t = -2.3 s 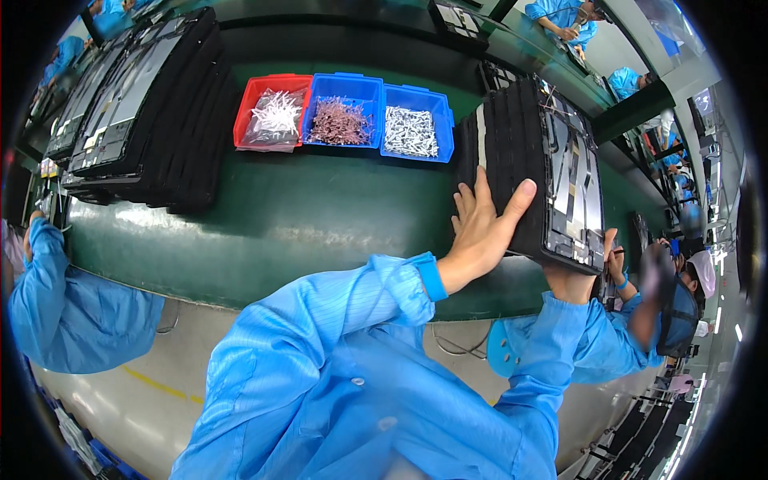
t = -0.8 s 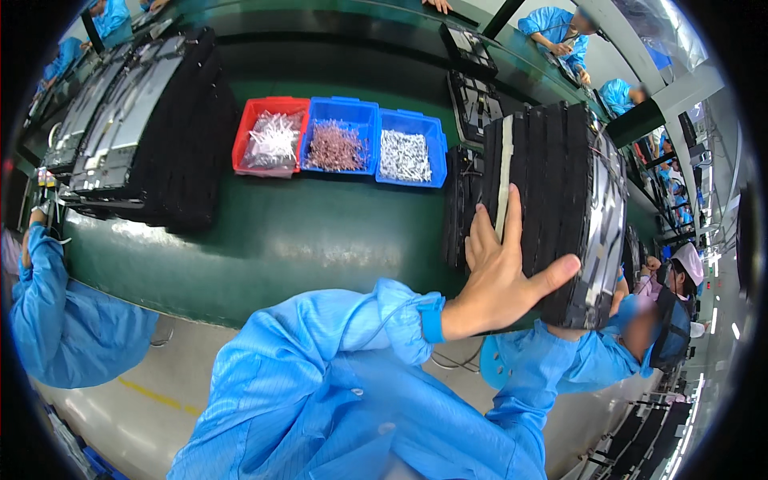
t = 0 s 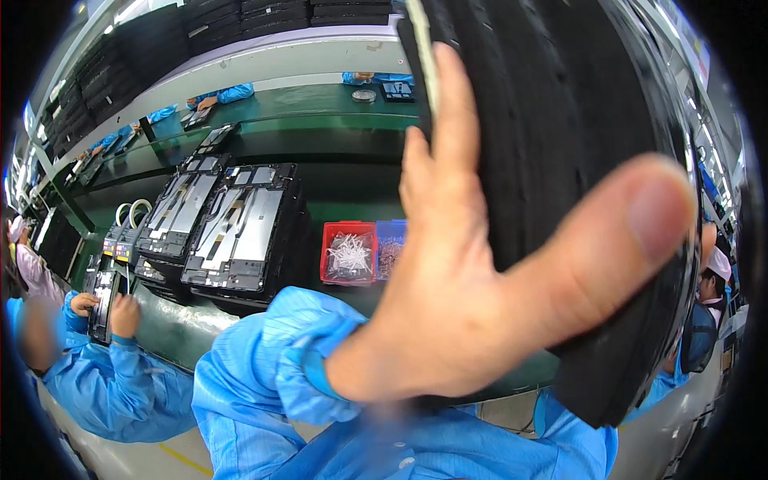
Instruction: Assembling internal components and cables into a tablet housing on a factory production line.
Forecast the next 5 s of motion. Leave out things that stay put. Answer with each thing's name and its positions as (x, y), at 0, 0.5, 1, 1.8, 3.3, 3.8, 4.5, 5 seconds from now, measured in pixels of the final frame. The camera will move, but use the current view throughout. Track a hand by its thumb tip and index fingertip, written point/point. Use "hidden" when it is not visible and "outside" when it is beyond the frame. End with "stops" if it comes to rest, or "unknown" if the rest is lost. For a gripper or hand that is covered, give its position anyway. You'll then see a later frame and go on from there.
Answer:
stack of tablets in black foam trays: (552, 180) (357, 18) outside (163, 39) hidden (208, 34) stops
open tablet housing in foam tray: (504, 214) (504, 214) hidden hidden (449, 180) (494, 201) (442, 353) (435, 354)
left hand: (490, 288)/(443, 133) outside outside (131, 70)/(129, 75) (324, 379)/(256, 255) unknown
right hand: (640, 161)/(602, 118) outside outside (178, 83)/(222, 24) (467, 189)/(469, 198) (532, 223)/(523, 221) (467, 394)/(473, 372) (486, 355)/(487, 351)

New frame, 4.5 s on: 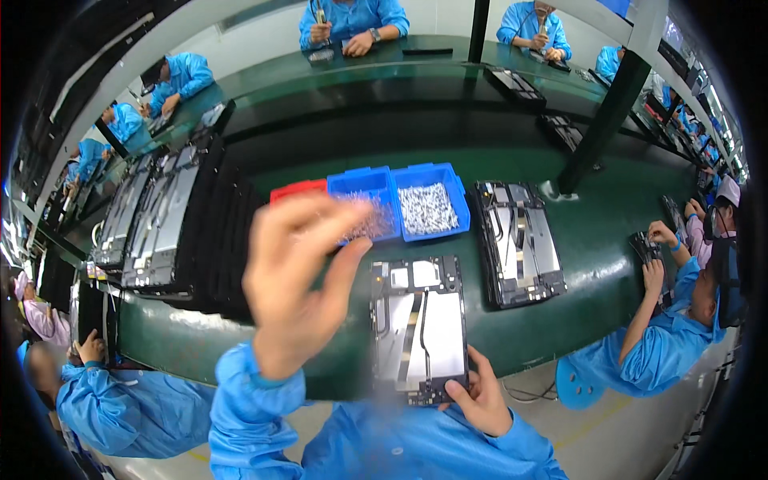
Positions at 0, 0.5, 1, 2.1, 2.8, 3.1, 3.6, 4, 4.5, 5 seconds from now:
small pink button piece: hidden hidden hidden (383, 336) (376, 332) (366, 308) (363, 311) (362, 312) (362, 314) hidden
left hand: (367, 242)/(354, 211) (324, 259)/(312, 241) (318, 254)/(313, 250) (374, 342)/(379, 327) (361, 339)/(368, 327) (350, 316)/(349, 305) (355, 313)/(355, 313) (356, 315)/(356, 315) (356, 316)/(353, 314) (364, 311)/(359, 309)
right hand: (455, 380)/(462, 349) (473, 328)/(476, 322) (474, 320)/(470, 324) (390, 337)/(385, 336) (388, 342)/(386, 333) (377, 313)/(376, 307) (375, 317)/(372, 311) (374, 316)/(372, 310) (374, 316)/(372, 310) (381, 314)/(385, 309)

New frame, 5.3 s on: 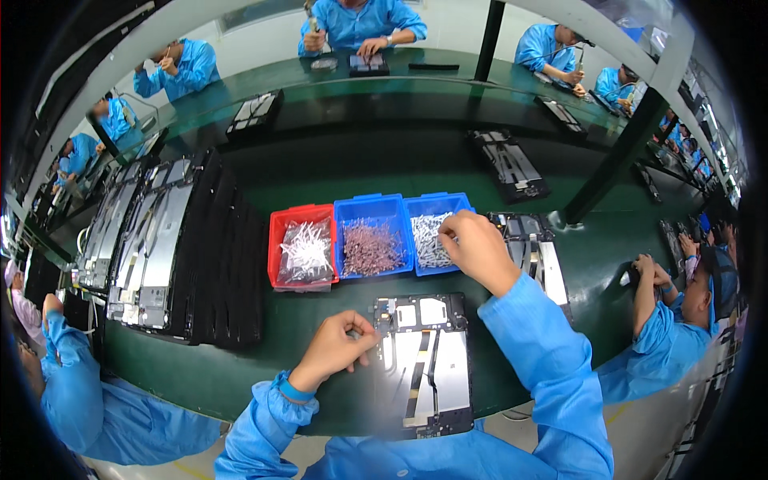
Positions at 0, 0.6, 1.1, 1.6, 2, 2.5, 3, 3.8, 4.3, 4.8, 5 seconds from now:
open tablet housing in foam tray: (422, 365) (422, 365) (422, 365) (422, 365) (422, 365) (418, 381) (377, 332) (379, 339) stops
small white button strip: hidden hidden (418, 301) (404, 342) (456, 339) (456, 343) (424, 392) (422, 401) (424, 398) stops
left hand: (378, 336)/(371, 336) (373, 332)/(369, 331) (391, 324)/(389, 317) (393, 336)/(398, 338) (334, 314)/(325, 305) (404, 376)/(409, 375) (398, 380)/(396, 369) (397, 381)/(389, 355) (401, 380)/(391, 353) stops
right hand: (444, 238)/(449, 234) (435, 234)/(439, 233) (431, 303)/(426, 298) (418, 346)/(415, 342) (458, 338)/(459, 333) (463, 341)/(463, 340) (432, 385)/(434, 387) (426, 399)/(430, 397) (427, 398)/(432, 395) (428, 399)/(434, 397) (433, 395)/(437, 394)

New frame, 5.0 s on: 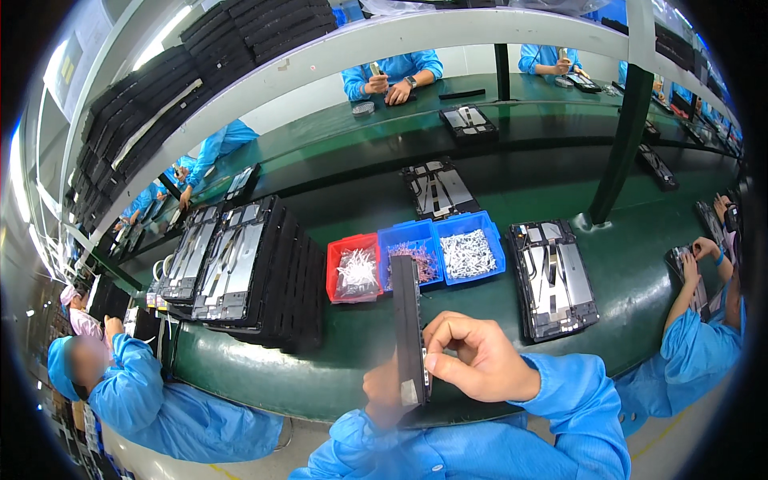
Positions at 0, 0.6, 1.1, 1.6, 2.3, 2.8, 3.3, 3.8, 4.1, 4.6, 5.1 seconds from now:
open tablet housing in foam tray: (409, 331) (431, 382) (432, 383) (432, 383) (432, 383) (432, 383) (432, 383) (428, 377) (414, 359) (415, 337) (410, 331)
open tablet housing in foam tray: (438, 190) (438, 190) (438, 190) (438, 190) (391, 196) (600, 236) (621, 288) stops
small white button strip: (425, 364) (470, 343) (441, 364) (439, 360) hidden hidden hidden (458, 374) (484, 351) (430, 365) (430, 365)
left hand: (429, 369)/(416, 342) (410, 377)/(414, 369) (443, 385)/(443, 347) (434, 379)/(437, 340) (374, 199)/(370, 207) (583, 237)/(584, 240) (647, 323)/(638, 306) (396, 378)/(389, 371) (410, 369)/(410, 353) (437, 373)/(430, 360) (434, 373)/(424, 364)
right hand: (429, 363)/(433, 363) (475, 338)/(476, 339) (446, 360)/(447, 359) (447, 358)/(448, 357) (458, 335)/(459, 332) (450, 338)/(449, 333) (470, 320)/(470, 322) (459, 378)/(464, 378) (488, 347)/(489, 346) (434, 362)/(438, 360) (432, 364)/(438, 360)

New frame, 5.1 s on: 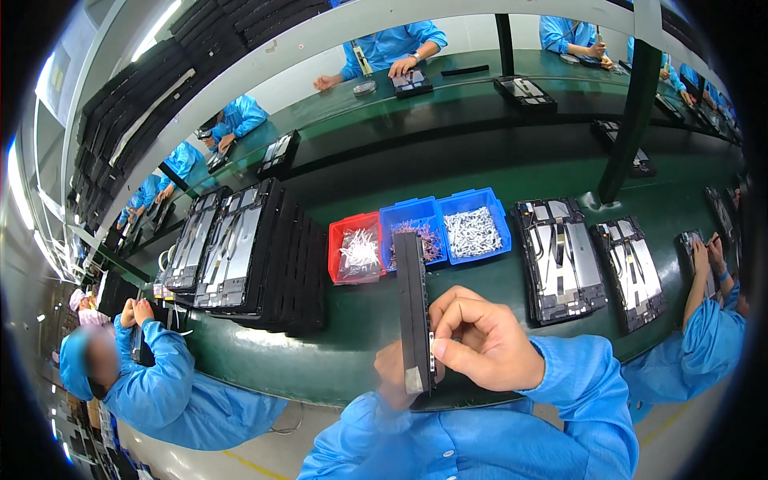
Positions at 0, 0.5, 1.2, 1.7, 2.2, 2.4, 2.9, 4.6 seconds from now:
open tablet housing in foam tray: (414, 313) (417, 316) (417, 316) (429, 312) (431, 313) (435, 315) (405, 315) (565, 251)
open tablet housing in foam tray: (624, 148) (624, 148) (624, 148) (624, 148) (624, 148) (624, 148) (624, 148) (573, 144)
small white button strip: (432, 350) (435, 354) (436, 350) (449, 347) (449, 349) (453, 350) hidden hidden
left hand: (439, 356)/(429, 348) (437, 356)/(430, 343) (440, 352)/(432, 343) (441, 348)/(427, 315) (442, 347)/(430, 313) (444, 348)/(426, 314) (420, 353)/(417, 351) (441, 340)/(439, 322)
right hand: (434, 350)/(441, 346) (437, 351)/(444, 348) (440, 349)/(442, 343) (445, 356)/(448, 323) (453, 346)/(450, 311) (455, 337)/(450, 310) (496, 348)/(505, 291) (584, 161)/(584, 161)

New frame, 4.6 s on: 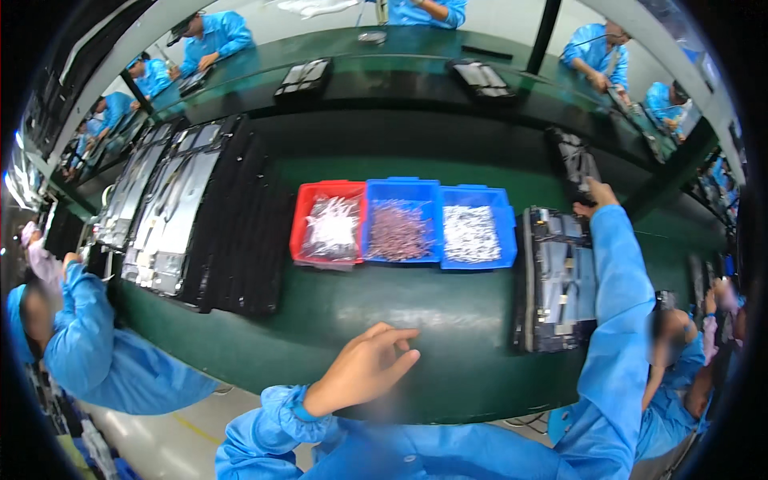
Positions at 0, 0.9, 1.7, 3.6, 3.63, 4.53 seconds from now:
open tablet housing in foam tray: (574, 163) (570, 258) (423, 379) stops
left hand: (412, 355)/(410, 331) (382, 254)/(380, 248) (380, 375)/(382, 368) (378, 344)/(374, 343) stops
right hand: (581, 184)/(580, 184) (627, 304)/(626, 298) (464, 418)/(472, 396) (396, 355)/(397, 347) stops

